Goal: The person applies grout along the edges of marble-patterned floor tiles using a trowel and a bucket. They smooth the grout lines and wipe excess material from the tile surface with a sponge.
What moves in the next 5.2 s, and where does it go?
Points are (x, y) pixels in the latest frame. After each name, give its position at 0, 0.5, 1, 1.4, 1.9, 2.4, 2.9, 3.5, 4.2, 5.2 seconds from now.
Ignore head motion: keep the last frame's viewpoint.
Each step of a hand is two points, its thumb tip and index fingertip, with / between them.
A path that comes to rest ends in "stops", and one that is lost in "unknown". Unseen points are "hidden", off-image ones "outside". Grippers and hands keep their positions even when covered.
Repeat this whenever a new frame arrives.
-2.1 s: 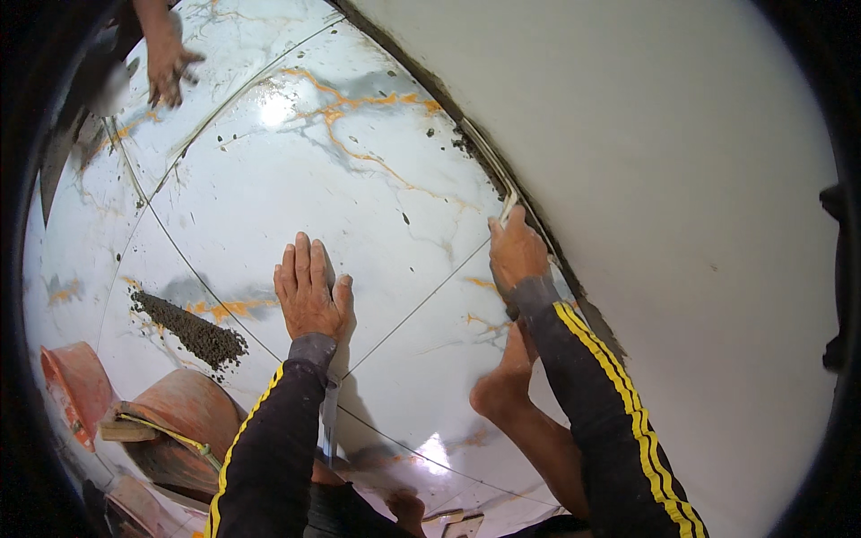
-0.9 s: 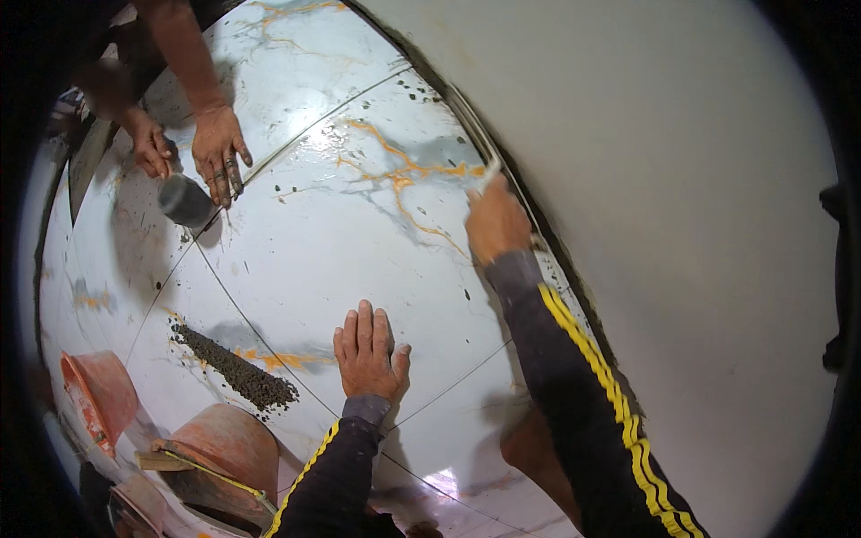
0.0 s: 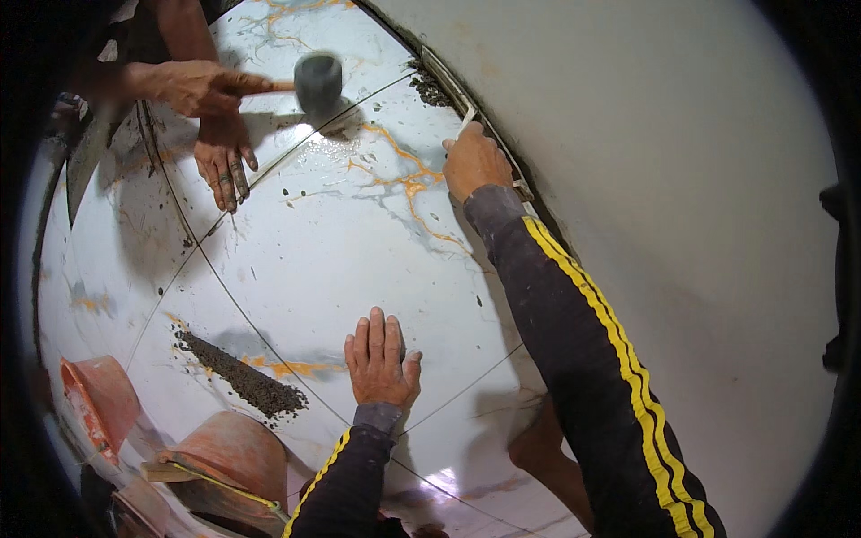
metal trowel: (470, 117) (510, 167) (556, 251) (485, 124) (415, 141) (402, 204) (463, 301) stops
left hand: (413, 357)/(391, 321) (411, 355)/(391, 319) (405, 349)/(384, 314) (408, 351)/(386, 315) (412, 355)/(391, 319) (411, 353)/(390, 318) (379, 171)/(354, 130) (371, 145)/(330, 111) (364, 144)/(328, 127) (248, 237)/(213, 228)
right hand: (457, 154)/(481, 155) (490, 197)/(510, 198) (535, 273)/(552, 276) (468, 156)/(487, 159) (422, 156)/(443, 154) (392, 243)/(410, 239) (477, 318)/(482, 335) (478, 318)/(476, 328) (479, 317)/(476, 324) (481, 313)/(479, 321)

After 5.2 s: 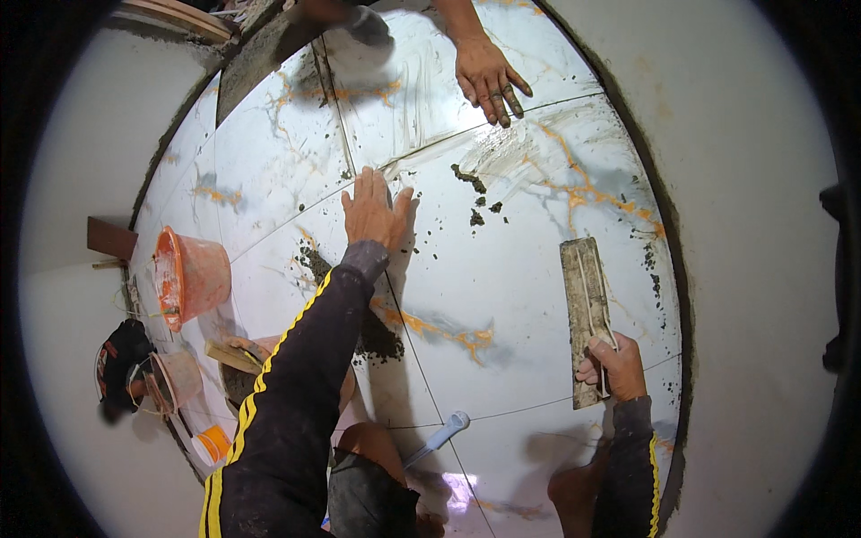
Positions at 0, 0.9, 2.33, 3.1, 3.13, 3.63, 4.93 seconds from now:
metal trowel: (588, 323) (585, 321) (565, 274) (412, 240) (421, 242) (413, 307) (380, 296)
mortar bucket with yellow handle: (256, 379) (256, 379) (287, 407) (264, 399) (259, 401) (246, 395) (246, 395)
left hand: (406, 191)/(374, 172) (399, 242)/(365, 208) (274, 462)/(305, 443) (286, 443)/(292, 428) (282, 442)/(287, 427) (256, 464)/(290, 443) (364, 399)/(337, 378)
right hand: (594, 338)/(588, 345) (593, 338)/(586, 349) (549, 266)/(543, 291) (407, 247)/(432, 259) (406, 252)/(430, 265) (381, 308)/(390, 323) (355, 287)/(352, 303)

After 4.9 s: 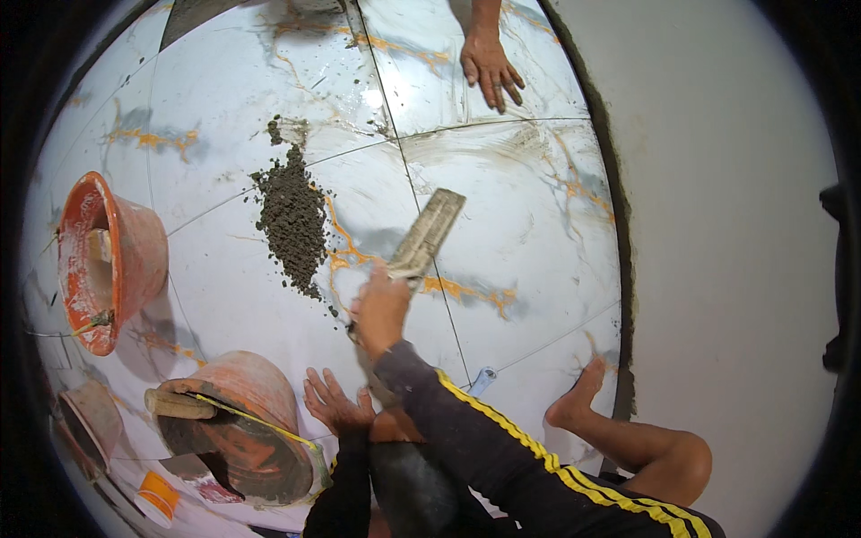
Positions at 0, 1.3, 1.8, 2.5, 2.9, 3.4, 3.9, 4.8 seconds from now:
metal trowel: (408, 265) (618, 266) (619, 232) (604, 218) (577, 270) (608, 389) (616, 354) (620, 323)
left hand: (360, 388)/(325, 371) (329, 375)/(303, 360) (325, 376)/(298, 359) (329, 366)/(301, 358) (326, 360)/(294, 351) (323, 359)/(287, 354) (316, 357)/(280, 352) (338, 368)/(303, 358)
right hand: (374, 257)/(367, 276) (604, 272)/(608, 277) (604, 249)/(608, 254) (588, 226)/(593, 229) (565, 312)/(567, 306) (593, 403)/(600, 403) (602, 369)/(606, 374) (607, 336)/(610, 337)

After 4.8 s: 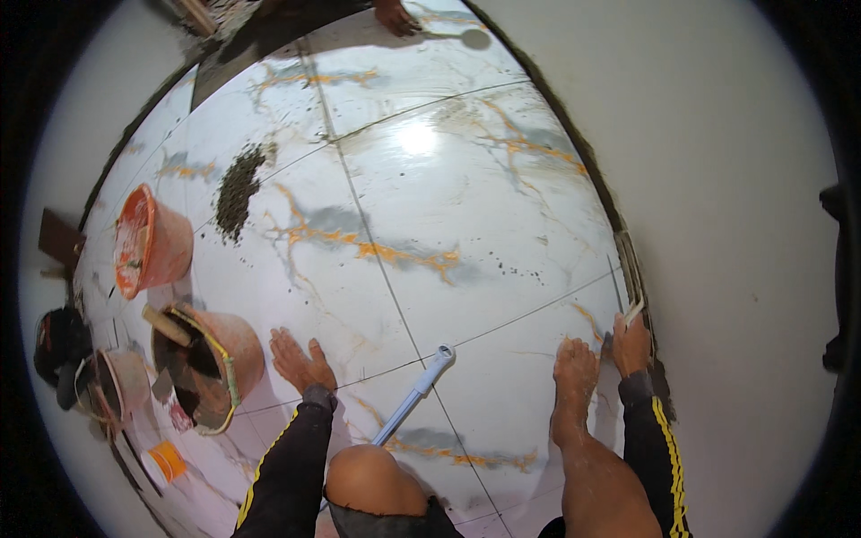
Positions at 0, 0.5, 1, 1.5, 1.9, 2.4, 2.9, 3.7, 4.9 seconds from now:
metal trowel: (635, 299) (623, 333) (632, 335) (637, 326) (641, 327) (627, 268) (619, 243) (632, 273) (608, 205)
left hand: (312, 345)/(281, 330) (315, 343)/(281, 329) (309, 342)/(280, 328) (306, 340)/(278, 327) (302, 337)/(274, 325) (310, 337)/(277, 327) (303, 338)/(275, 327) (293, 322)/(270, 325) (295, 323)/(269, 328)
right hand: (619, 317)/(627, 320) (606, 352)/(616, 355) (615, 352)/(624, 354) (620, 345)/(628, 351) (622, 340)/(630, 348) (586, 312)/(597, 317) (601, 261)/(613, 269) (617, 292)/(630, 299) (590, 222)/(604, 228)

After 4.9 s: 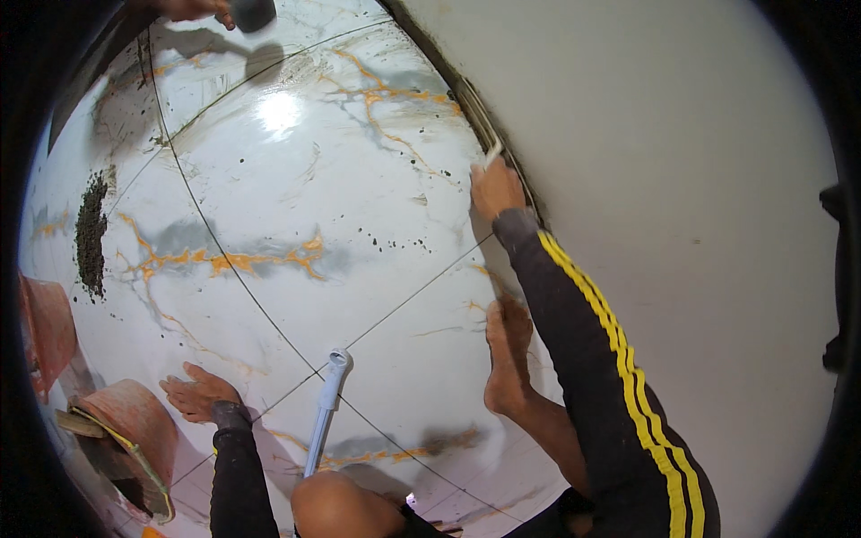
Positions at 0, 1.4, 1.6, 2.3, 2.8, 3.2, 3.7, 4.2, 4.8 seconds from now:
metal trowel: (495, 145) (486, 134) (486, 108) (461, 84) (460, 79) (455, 73) (432, 43) (441, 59) (369, 78)
right hand: (475, 167)/(492, 171) (463, 152)/(483, 155) (465, 133)/(485, 139) (442, 110)/(462, 115) (437, 102)/(457, 107) (431, 94)/(451, 100) (409, 64)/(427, 67) (421, 84)/(441, 85) (360, 105)/(372, 104)

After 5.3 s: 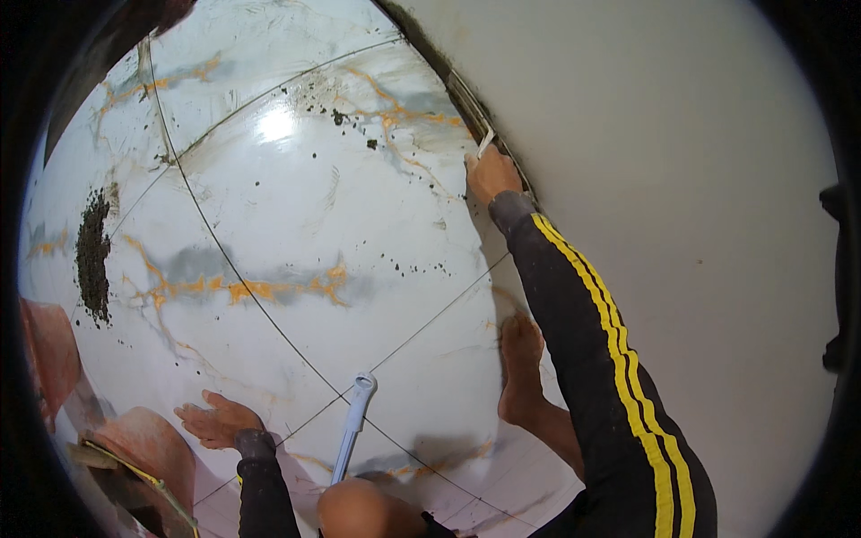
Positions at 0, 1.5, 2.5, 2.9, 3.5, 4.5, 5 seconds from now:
metal trowel: (488, 132) (543, 240) (485, 227) (484, 351) (467, 270) (218, 229) (323, 149)
right hand: (470, 158)/(487, 160) (532, 264)/(543, 269) (468, 257)/(480, 263) (472, 331)/(456, 344) (480, 237)/(462, 237) (200, 250)/(209, 258) (280, 147)/(287, 164)

